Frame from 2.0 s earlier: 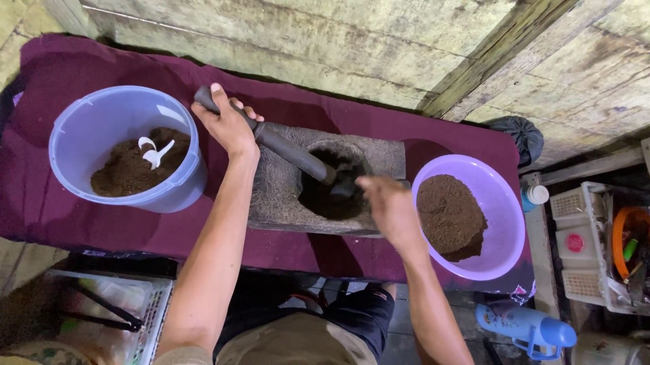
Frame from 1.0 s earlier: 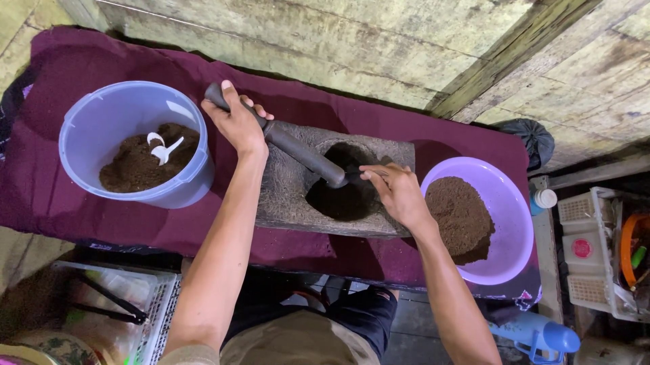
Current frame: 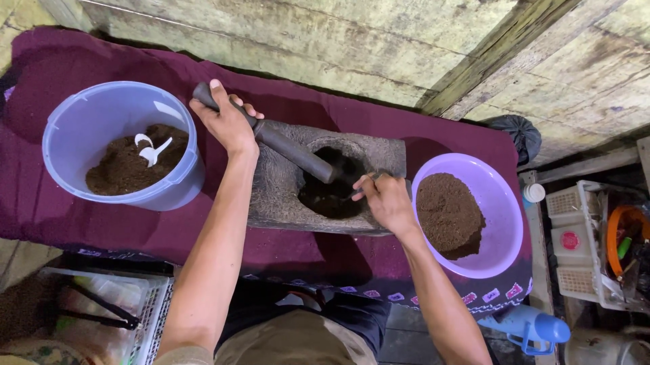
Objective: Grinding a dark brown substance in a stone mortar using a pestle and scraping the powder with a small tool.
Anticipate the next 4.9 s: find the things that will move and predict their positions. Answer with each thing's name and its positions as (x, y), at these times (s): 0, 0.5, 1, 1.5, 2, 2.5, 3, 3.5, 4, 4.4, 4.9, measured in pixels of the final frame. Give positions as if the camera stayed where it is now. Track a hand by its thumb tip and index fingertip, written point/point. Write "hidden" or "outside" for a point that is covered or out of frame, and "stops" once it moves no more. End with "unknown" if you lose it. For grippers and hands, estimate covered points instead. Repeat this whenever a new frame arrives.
dark cylindrical pestle: (266, 134) (266, 133) (267, 136) (266, 148) (262, 158) (263, 167) hidden outside (70, 222) (105, 214) (121, 209)
metal spoon: (357, 187) (352, 180) (351, 185) (355, 185) (355, 190) (352, 190) (348, 190) (331, 176) (320, 180) (302, 183) (292, 186)
left hand: (215, 83)/(207, 86) (216, 83)/(210, 86) (216, 81)/(211, 86) (220, 80)/(223, 92) (227, 84)/(224, 98) (226, 88)/(224, 95) (187, 154)/(166, 144) (140, 164)/(112, 158) (211, 158)/(194, 146) (227, 168)/(213, 158) (232, 175)/(221, 165)
right hand: (359, 181)/(355, 197) (357, 178)/(355, 182) (362, 186)/(355, 185) (361, 183)/(353, 183) (362, 186)/(354, 186) (361, 187)/(355, 185) (355, 186)/(351, 184) (338, 179)/(335, 180) (328, 185)/(326, 183) (305, 182)/(307, 179) (303, 187)/(300, 192)

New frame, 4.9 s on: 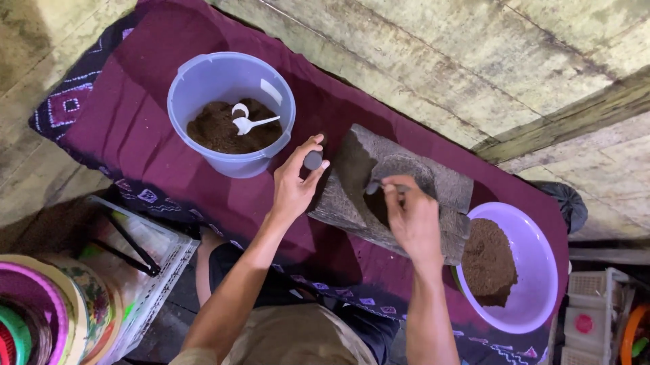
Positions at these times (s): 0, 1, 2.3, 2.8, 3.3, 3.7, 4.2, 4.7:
dark cylindrical pestle: (313, 161) (302, 171) (313, 151) (312, 151) (321, 155) stops
metal spoon: (379, 186) (373, 191) (382, 193) (385, 193) (384, 194) (414, 193) (420, 196) (421, 215)
left hand: (329, 160)/(323, 149) (301, 195)/(293, 209) (311, 179)/(292, 174) (306, 180)/(292, 170) (358, 158)/(369, 148) (376, 177)/(391, 158) (374, 186)/(391, 163) (372, 192)/(392, 167)
right hand: (391, 190)/(384, 193) (375, 190)/(365, 194) (390, 193)/(377, 194) (387, 192)/(375, 193) (391, 192)/(380, 198) (418, 191)/(409, 190) (423, 202)/(413, 196) (428, 223)/(424, 221)

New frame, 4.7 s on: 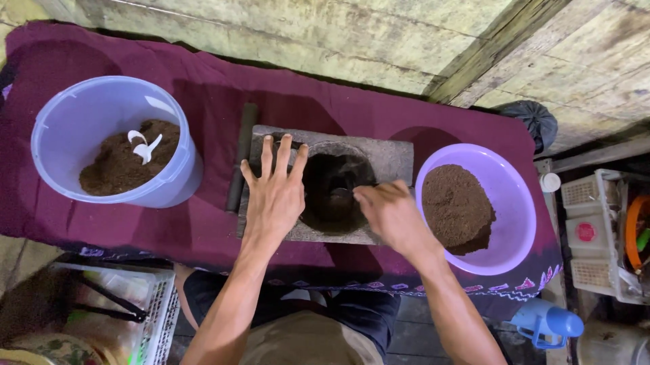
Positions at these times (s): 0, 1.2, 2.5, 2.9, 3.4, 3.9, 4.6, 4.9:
metal spoon: (351, 192) (357, 203) (346, 207) (345, 203) (315, 236) (315, 236) (337, 226) (349, 235)
left hand: (295, 183)/(304, 151) (295, 190)/(302, 160) (293, 196)/(303, 164) (285, 199)/(303, 166) (279, 199)/(297, 167) stops
right hand: (360, 199)/(357, 197) (371, 217)/(363, 205) (355, 219)/(349, 212) (355, 217)/(349, 208) (336, 241)/(312, 235) (345, 240)/(323, 246) (369, 217)/(340, 232) (381, 219)/(356, 238)

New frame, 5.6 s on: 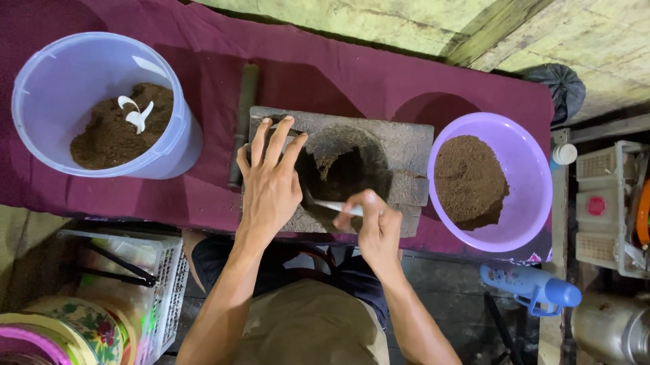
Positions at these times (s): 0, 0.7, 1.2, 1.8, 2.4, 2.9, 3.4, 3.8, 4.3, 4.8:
metal spoon: (334, 206) (333, 193) (340, 207) (369, 198) (369, 200) (367, 180) (365, 146) (359, 154) (351, 146) (351, 162)
left hand: (285, 168)/(304, 141) (286, 169)/(303, 139) (286, 168)/(303, 140) (287, 166)/(303, 137) (290, 165)/(303, 135) (291, 169)/(304, 138) (292, 164)/(304, 134) (292, 164)/(304, 132) (292, 162)/(305, 132) (288, 160)/(304, 127)
right hand: (367, 193)/(339, 212) (355, 185)/(322, 180) (364, 185)/(335, 204) (387, 171)/(365, 193) (383, 168)/(379, 193) (374, 168)/(377, 184) (380, 166)/(370, 151) (383, 175)/(380, 160) (374, 164)/(358, 143) (369, 174)/(363, 169)

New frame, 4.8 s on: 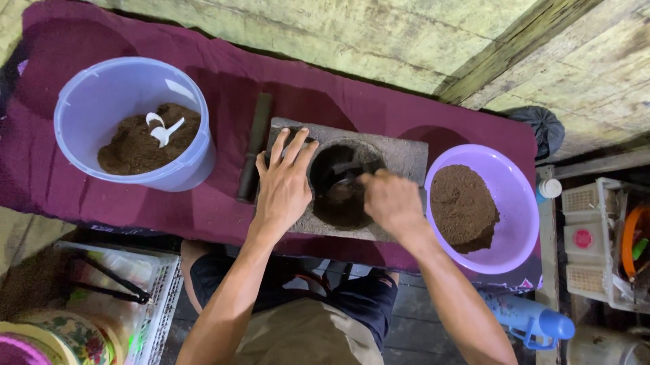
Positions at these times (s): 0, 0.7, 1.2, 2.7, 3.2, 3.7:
metal spoon: (354, 182) (339, 166) (326, 203) (371, 152) (360, 164) (360, 161)
right hand: (371, 193)/(365, 189) (347, 175)/(351, 178) (335, 211)/(333, 220) (379, 155)/(388, 164) (378, 171)/(376, 173) (384, 184)/(372, 162)

